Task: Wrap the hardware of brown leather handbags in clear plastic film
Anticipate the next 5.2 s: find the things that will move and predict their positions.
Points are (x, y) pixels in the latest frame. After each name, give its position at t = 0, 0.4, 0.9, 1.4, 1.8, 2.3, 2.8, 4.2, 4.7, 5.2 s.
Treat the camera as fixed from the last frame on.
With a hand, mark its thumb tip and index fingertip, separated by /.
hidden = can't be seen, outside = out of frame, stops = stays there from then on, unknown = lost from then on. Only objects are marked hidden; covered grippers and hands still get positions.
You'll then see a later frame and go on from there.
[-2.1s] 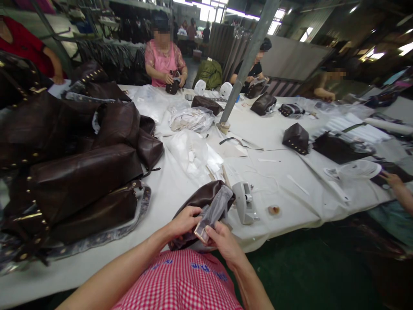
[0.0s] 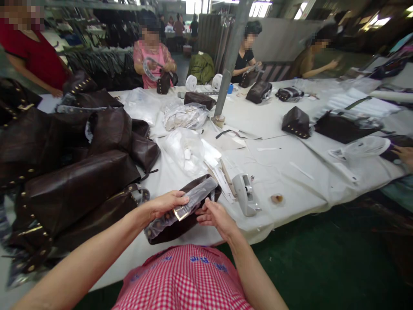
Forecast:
brown leather handbag: (183, 210) (176, 216) (179, 216) (177, 215) (175, 213) (175, 213) (178, 213) (178, 219) stops
tan and white paper strip: hidden (219, 218) (219, 218) (216, 217) (195, 214) (191, 215) (189, 213) (180, 208) (192, 222) (193, 222)
left hand: (193, 200)/(190, 205) (186, 203)/(184, 208) (185, 206)/(182, 209) (182, 205)/(179, 208) (179, 202)/(176, 206) (180, 205)/(179, 206) (184, 206)/(183, 208) (189, 221)/(187, 223) (192, 224)/(194, 216) (191, 222)/(188, 196)
right hand: (207, 198)/(203, 210) (223, 213)/(221, 221) (228, 212)/(228, 214) (222, 222)/(221, 221) (201, 218)/(204, 226) (195, 216)/(197, 223) (188, 209)/(190, 217) (198, 220)/(195, 223) (193, 220)/(194, 221) (195, 217)/(196, 219)

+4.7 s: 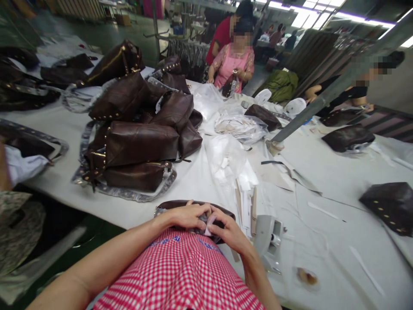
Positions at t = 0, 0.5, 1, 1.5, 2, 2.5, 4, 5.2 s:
brown leather handbag: (195, 214) (196, 214) (198, 212) (198, 213) (199, 212) (199, 212) (210, 215) (206, 216)
tan and white paper strip: (209, 227) (209, 227) (208, 229) (210, 223) (210, 221) (210, 226) (216, 217) (217, 215)
left hand: (205, 228)/(210, 222) (205, 225)/(213, 199) (209, 227)/(211, 223) (209, 227)/(205, 226) (206, 222)/(204, 226) (208, 221)/(204, 227) (213, 219)/(213, 220) (215, 215)/(217, 215)
right hand: (208, 225)/(208, 227) (210, 223)/(210, 225) (210, 223)/(210, 226) (210, 221)/(214, 219) (211, 220)/(209, 215) (214, 222)/(209, 223) (291, 245)/(284, 242) (255, 259)/(253, 269)

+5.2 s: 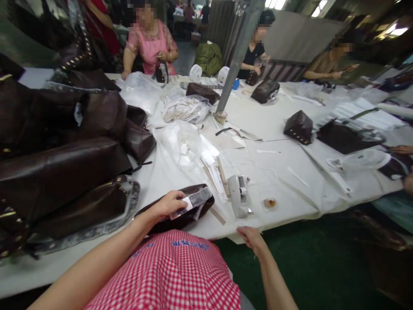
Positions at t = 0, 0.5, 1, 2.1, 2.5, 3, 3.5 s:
right hand: (234, 217)/(236, 225) (191, 211)/(190, 216) (191, 212)/(190, 221) (192, 216)/(199, 214) (193, 210)/(195, 216) (190, 212)/(188, 215) (188, 213)/(191, 212)

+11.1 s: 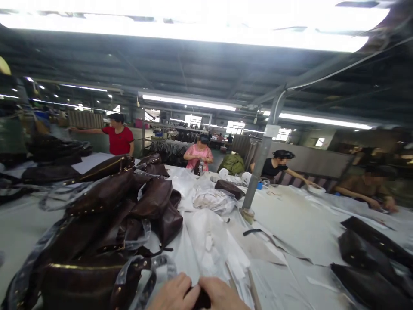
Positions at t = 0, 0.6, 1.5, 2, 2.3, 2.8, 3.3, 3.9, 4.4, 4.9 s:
brown leather handbag: (197, 300) outside outside outside outside outside outside outside outside outside
left hand: (188, 302)/(197, 288) (165, 279)/(159, 301) outside/(192, 291) (157, 273)/(160, 247) (162, 293)/(167, 285) outside/(176, 303) (156, 303)/(163, 307) outside outside outside
right hand: (199, 308)/(197, 299) (182, 307)/outside outside (231, 278)/(229, 276) (231, 270)/(229, 268) (268, 285)/(264, 282) outside outside outside outside

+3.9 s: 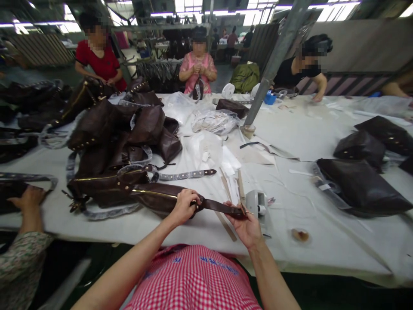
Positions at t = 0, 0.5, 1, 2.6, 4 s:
left hand: (195, 205)/(199, 205) (191, 212)/(195, 212) (194, 214)/(189, 214) (190, 214)/(191, 222) (190, 215)/(193, 215)
right hand: (242, 207)/(239, 206) (230, 232)/(229, 227) (225, 200)/(224, 202) (206, 171)/(208, 167) (193, 220)/(194, 224)

